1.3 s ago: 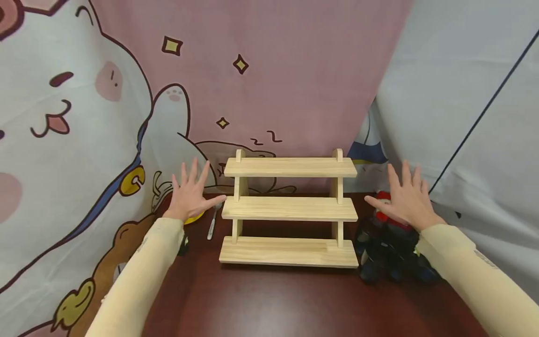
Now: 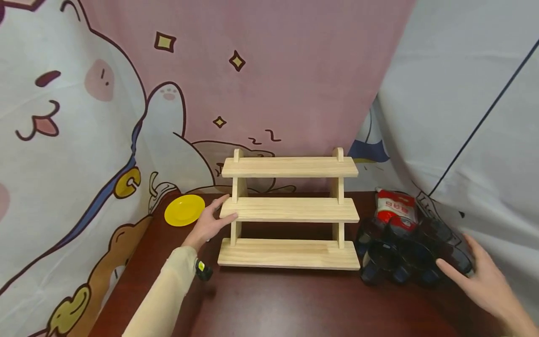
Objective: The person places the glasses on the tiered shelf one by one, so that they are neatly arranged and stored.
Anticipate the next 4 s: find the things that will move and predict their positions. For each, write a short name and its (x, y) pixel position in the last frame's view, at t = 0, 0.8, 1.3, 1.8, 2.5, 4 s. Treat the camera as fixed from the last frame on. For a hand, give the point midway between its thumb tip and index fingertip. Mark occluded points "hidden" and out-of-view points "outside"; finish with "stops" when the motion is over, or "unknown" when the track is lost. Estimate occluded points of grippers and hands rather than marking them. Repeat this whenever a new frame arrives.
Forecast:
dark translucent glass: (444, 263) (442, 263) (454, 266) (475, 251) (408, 204) (290, 163)
right hand: (461, 243) (454, 258) (470, 258) (491, 241) (423, 192) (292, 150)

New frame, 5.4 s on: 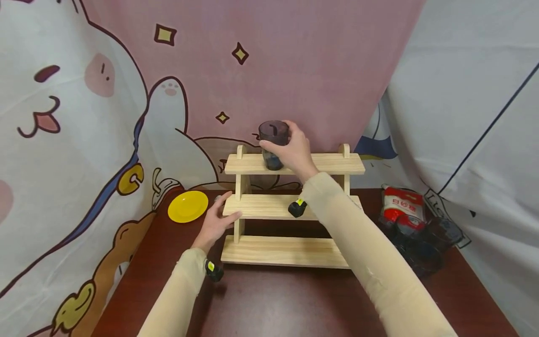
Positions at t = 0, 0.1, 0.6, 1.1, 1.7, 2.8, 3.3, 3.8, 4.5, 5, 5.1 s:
right hand: (277, 130) (277, 130) (275, 130) (279, 131) (304, 145) (409, 204) (441, 239) (438, 254) (427, 256) (430, 257) (432, 257)

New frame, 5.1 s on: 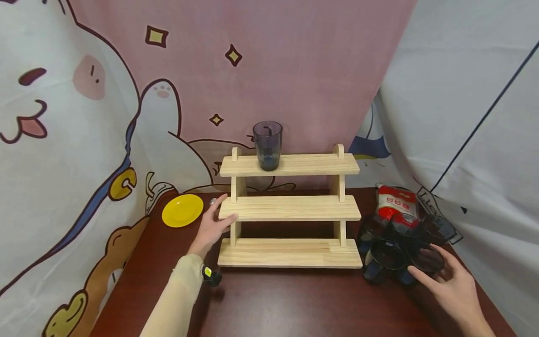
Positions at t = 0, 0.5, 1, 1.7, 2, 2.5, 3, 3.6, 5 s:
dark translucent glass: (419, 263) (437, 265) (448, 243) (391, 198) (360, 183) (331, 160) (318, 148) (309, 146) (306, 144)
right hand: (427, 254) (447, 252) (460, 231) (399, 186) (368, 170) (337, 145) (323, 134) (315, 130) (313, 127)

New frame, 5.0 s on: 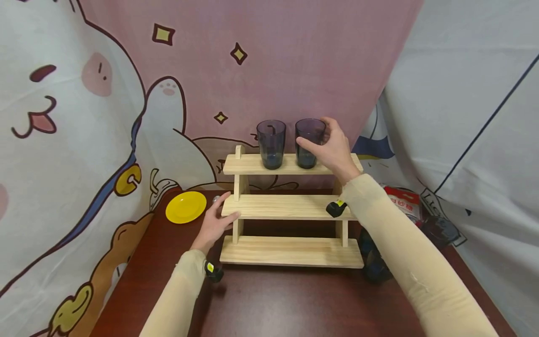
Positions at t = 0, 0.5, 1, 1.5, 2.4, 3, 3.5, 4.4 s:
dark translucent glass: (376, 267) (376, 267) (376, 267) (376, 267) (376, 267) (376, 267) (385, 261) (389, 261)
right hand: (317, 126) (329, 132) (349, 148) (374, 181) (406, 239) (399, 251) (392, 256) (393, 254)

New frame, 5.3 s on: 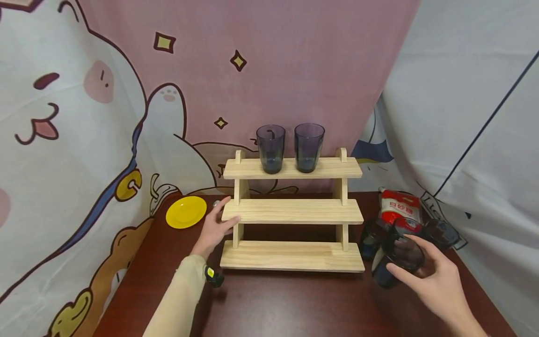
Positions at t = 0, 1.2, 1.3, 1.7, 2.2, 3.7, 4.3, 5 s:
dark translucent glass: (396, 260) (337, 216) (330, 212) (307, 200) (290, 194) (273, 193) stops
right hand: (404, 249) (342, 202) (335, 199) (310, 189) (293, 181) (276, 181) (275, 182) (291, 188)

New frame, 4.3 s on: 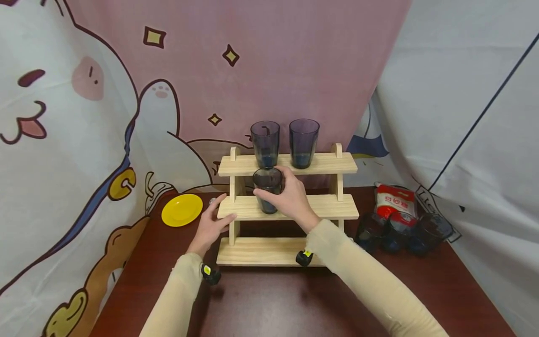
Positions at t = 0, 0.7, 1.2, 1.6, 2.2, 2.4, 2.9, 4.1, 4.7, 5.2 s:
dark translucent glass: (430, 234) (430, 234) (430, 234) (430, 234) (430, 234) (430, 234) (430, 234) (430, 234) (431, 236) (445, 240)
right hand: (270, 178) (287, 185) (316, 194) (365, 194) (436, 196) (445, 202) (447, 215) (436, 223) (439, 225) (458, 228)

